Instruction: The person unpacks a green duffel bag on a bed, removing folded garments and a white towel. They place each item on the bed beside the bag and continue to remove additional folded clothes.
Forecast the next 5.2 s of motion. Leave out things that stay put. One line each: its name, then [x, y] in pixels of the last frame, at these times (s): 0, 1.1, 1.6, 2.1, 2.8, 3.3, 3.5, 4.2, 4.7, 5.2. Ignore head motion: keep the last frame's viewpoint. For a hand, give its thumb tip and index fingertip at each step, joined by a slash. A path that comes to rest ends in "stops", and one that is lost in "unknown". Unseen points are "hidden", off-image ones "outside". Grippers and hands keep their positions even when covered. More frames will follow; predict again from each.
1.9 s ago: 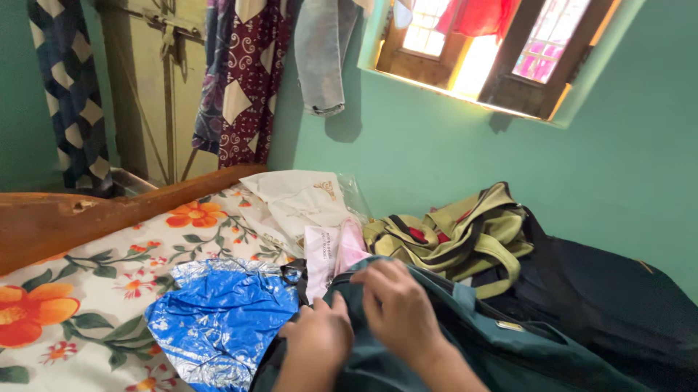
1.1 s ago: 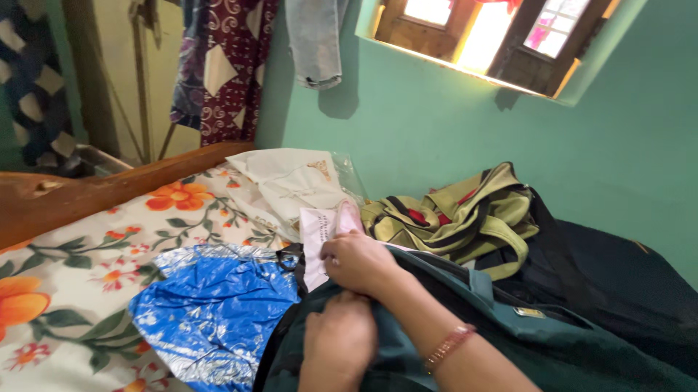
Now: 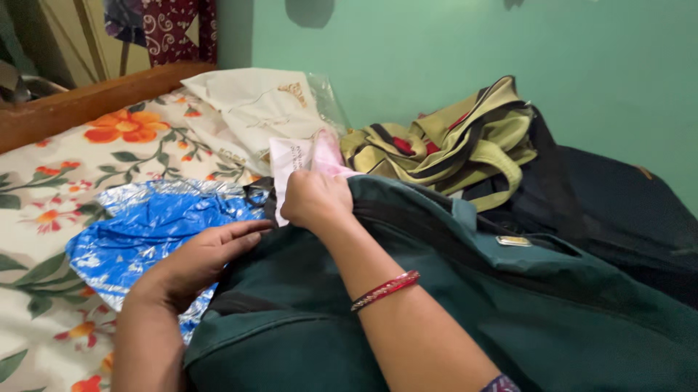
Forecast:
dark green duffel bag: [436, 305] [406, 295] [400, 294] [392, 293] [370, 267] [377, 261] [372, 256] [367, 262] [352, 250] [348, 247]
left hand: [258, 238]/[275, 232] [276, 248]/[287, 216] [271, 222]/[289, 208] [262, 238]/[289, 203] [284, 212]/[303, 211] [282, 217]/[291, 221] [278, 217]/[295, 219] [279, 214]/[293, 213] [247, 190]/[281, 195] [263, 240]/[283, 192]
right hand: [295, 204]/[298, 194] [292, 194]/[300, 189] [289, 182]/[298, 180] [295, 185]/[300, 182] [276, 196]/[282, 188] [273, 195]/[296, 184] [273, 191]/[286, 189] [267, 178]/[269, 167] [314, 164]/[317, 156] [357, 173]/[364, 184]

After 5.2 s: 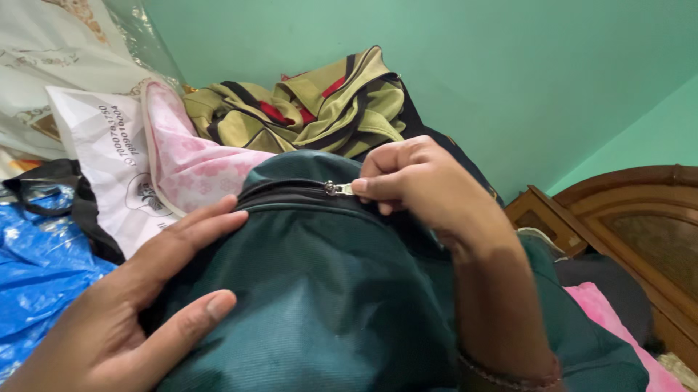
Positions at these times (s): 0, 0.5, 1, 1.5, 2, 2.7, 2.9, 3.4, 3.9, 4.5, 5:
dark green duffel bag: [371, 289] [384, 292] [423, 337] [439, 345] [433, 350] [434, 360] [428, 361] [411, 363] [404, 371] [412, 354] [423, 357]
left hand: [228, 308]/[242, 222] [192, 319]/[238, 220] [183, 343]/[230, 227] [250, 278]/[254, 204] [343, 236]/[317, 221] [315, 238]/[299, 243] [337, 252]/[322, 260] [340, 259]/[336, 256] [327, 261]/[315, 254] [422, 274]/[396, 278] [436, 283]/[408, 283]
right hand: [348, 183]/[356, 196] [301, 203]/[315, 209] [281, 231]/[289, 240] [290, 218]/[294, 219] [340, 224]/[337, 228] [403, 277]/[396, 290] [392, 277]/[387, 279] [373, 270]/[370, 268] [447, 308]/[432, 298] [443, 296]/[441, 295] [435, 289]/[428, 284]

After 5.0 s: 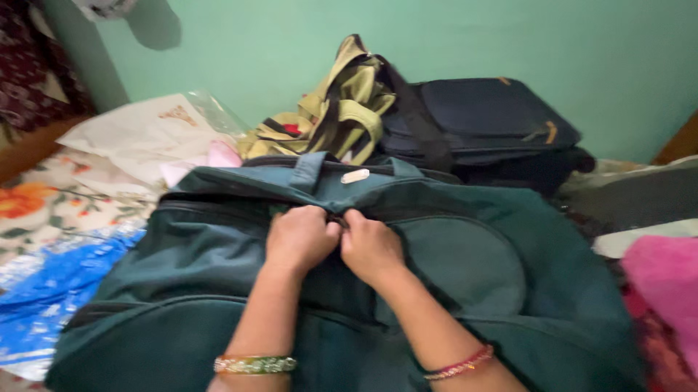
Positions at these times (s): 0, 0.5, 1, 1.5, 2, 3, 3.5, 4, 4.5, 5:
dark green duffel bag: [338, 283] [367, 282] [370, 279] [340, 264] [337, 266] [364, 277] [359, 288] [354, 287] [352, 280] [343, 283]
left hand: [334, 223]/[322, 228] [345, 212]/[335, 221] [341, 200]/[331, 201] [373, 221]/[362, 218] [386, 199]/[376, 222] [426, 211]/[413, 240] [470, 223]/[445, 233] [463, 235]/[459, 234] [481, 269]/[480, 263] [468, 258]/[470, 254]
right hand: [344, 228]/[347, 226] [353, 217]/[358, 223] [380, 215]/[387, 223] [404, 219]/[412, 224] [426, 220]/[433, 229] [483, 237]/[486, 255] [522, 243]/[521, 265] [501, 249]/[498, 232] [494, 254]/[484, 248] [522, 282]/[508, 272]

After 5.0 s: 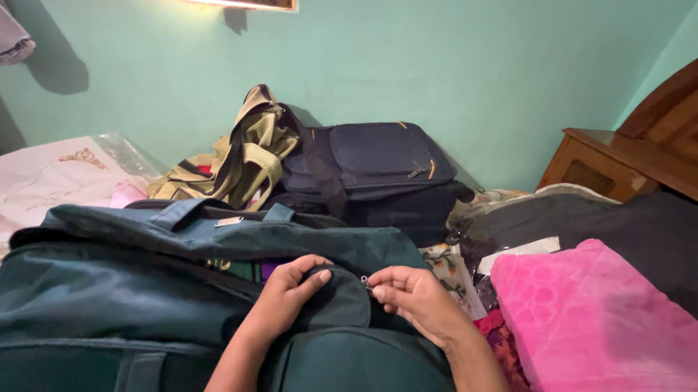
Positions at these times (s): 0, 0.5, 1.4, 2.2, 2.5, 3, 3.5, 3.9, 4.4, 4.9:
dark green duffel bag: [213, 310] [198, 317] [187, 349] [222, 347] [182, 353] [150, 338] [168, 331] [178, 330] [168, 340] [188, 334]
left hand: [330, 276]/[335, 273] [333, 266]/[318, 255] [390, 316]/[365, 326] [399, 255]/[368, 259] [354, 165]/[331, 182] [327, 165]/[319, 188] [289, 237]/[263, 206] [275, 235]/[263, 225] [222, 233]/[213, 220] [139, 243]/[127, 224]
right hand: [378, 293]/[370, 286] [375, 309]/[377, 313] [389, 273]/[392, 284] [403, 284]/[413, 285] [358, 301]/[370, 296] [312, 236]/[321, 247] [306, 143]/[321, 169] [265, 215]/[284, 239] [240, 144]/[256, 178] [181, 151]/[202, 165]

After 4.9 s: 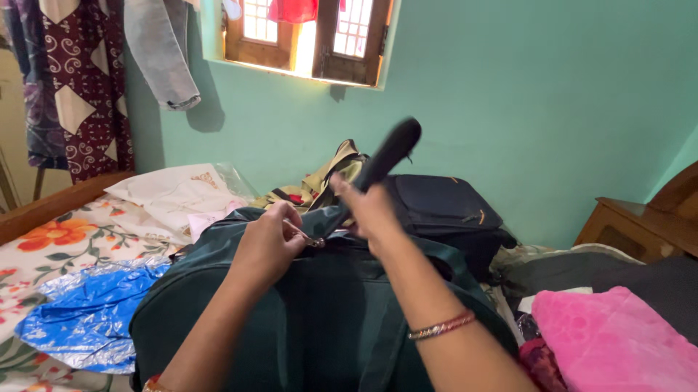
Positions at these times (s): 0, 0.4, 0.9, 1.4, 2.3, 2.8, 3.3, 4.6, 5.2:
dark green duffel bag: [322, 305] [316, 306] [306, 313] [306, 307] [298, 308] [311, 303] [297, 304] [298, 302] [314, 308]
left hand: [301, 237]/[295, 223] [279, 243]/[267, 233] [188, 253]/[167, 250] [149, 275]/[126, 271] [102, 310]/[82, 316] [124, 321]/[117, 329] [113, 307]/[106, 301] [126, 308]/[124, 288] [159, 326]/[130, 288]
right hand: [333, 181]/[338, 192] [324, 234]/[320, 246] [246, 260]/[246, 256] [181, 269]/[187, 258] [152, 285]/[168, 271] [111, 300]/[137, 292] [161, 252]/[183, 242] [142, 293]/[162, 289] [152, 309]/[181, 305]

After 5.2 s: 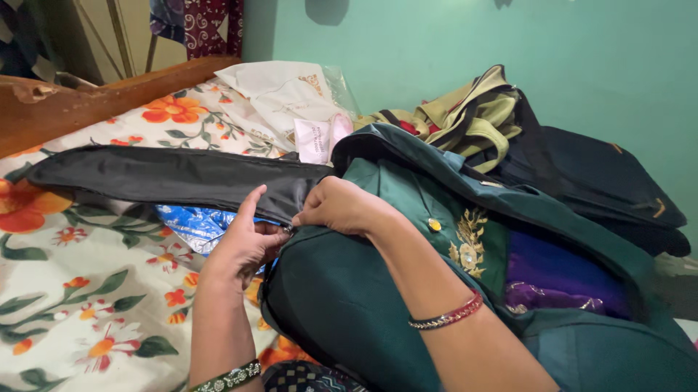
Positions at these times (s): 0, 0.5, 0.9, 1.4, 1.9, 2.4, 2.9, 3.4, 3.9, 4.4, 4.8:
dark green duffel bag: [458, 278] [466, 291] [467, 290] [468, 291] [463, 297] [466, 301] [483, 313] [480, 319] [486, 326] [457, 294] [457, 294]
left hand: [288, 238]/[264, 190] [297, 189]/[294, 170] [385, 201]/[368, 208] [375, 193]/[357, 211] [375, 203]/[357, 219] [374, 201]/[357, 213] [424, 203]/[397, 222] [456, 299]/[457, 292] [466, 356]/[482, 338] [479, 336]/[477, 317] [446, 234]/[439, 212]
right hand: [295, 222]/[320, 227] [353, 198]/[377, 215] [379, 206]/[383, 216] [417, 222]/[428, 246] [415, 235]/[419, 263] [441, 279]/[446, 267] [471, 366]/[467, 310] outside [515, 238]/[491, 261] [430, 244]/[438, 249] [471, 249]/[487, 238]

